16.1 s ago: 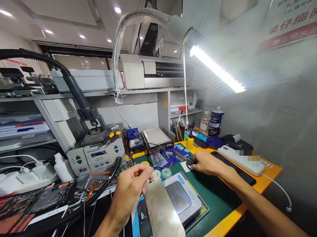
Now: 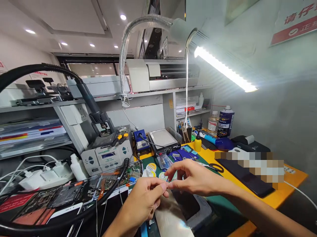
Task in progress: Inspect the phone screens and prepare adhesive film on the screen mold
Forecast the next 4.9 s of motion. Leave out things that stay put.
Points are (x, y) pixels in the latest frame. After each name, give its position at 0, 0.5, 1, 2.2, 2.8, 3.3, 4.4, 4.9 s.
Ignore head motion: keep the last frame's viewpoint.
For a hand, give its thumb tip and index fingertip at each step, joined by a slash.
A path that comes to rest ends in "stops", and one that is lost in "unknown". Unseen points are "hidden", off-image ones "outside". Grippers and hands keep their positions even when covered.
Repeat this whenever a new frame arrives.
thin clear adhesive strip: (166, 185) (165, 177) (173, 183) (170, 179) (164, 178) (166, 180) (181, 173) hidden
left hand: (171, 182)/(169, 197) (161, 179)/(163, 184) (160, 195)/(162, 197) (164, 181)/(163, 184) (158, 175)/(158, 185) (165, 178)/(166, 187) (162, 205)/(165, 211) (156, 190)/(155, 183)
right hand: (169, 187)/(167, 182) (170, 175)/(171, 178) (184, 175)/(184, 179) unknown

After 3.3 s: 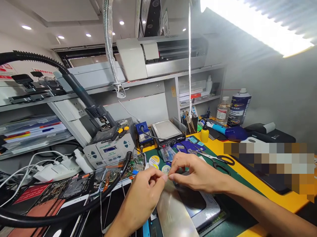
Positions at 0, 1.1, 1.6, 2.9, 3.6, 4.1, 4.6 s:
thin clear adhesive strip: (167, 176) (186, 167) hidden (171, 174) (171, 180) (170, 177) (169, 181)
left hand: (167, 174)/(168, 183) (164, 201)/(167, 206) (157, 186)/(156, 178) (160, 195)/(154, 188) (165, 186)/(173, 187) (165, 183)/(168, 193) (166, 182)/(163, 194)
right hand: (171, 177)/(171, 180) (190, 169)/(187, 170) (173, 207)/(180, 187) (173, 171)/(175, 175) (172, 182)/(177, 188) (172, 176)/(175, 185) (172, 181)/(174, 185)

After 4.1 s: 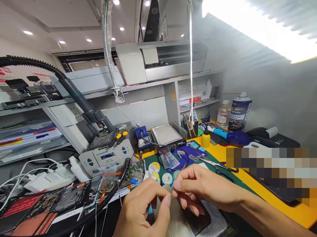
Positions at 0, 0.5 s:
right hand: (174, 189)/(177, 199) (174, 195)/(176, 200)

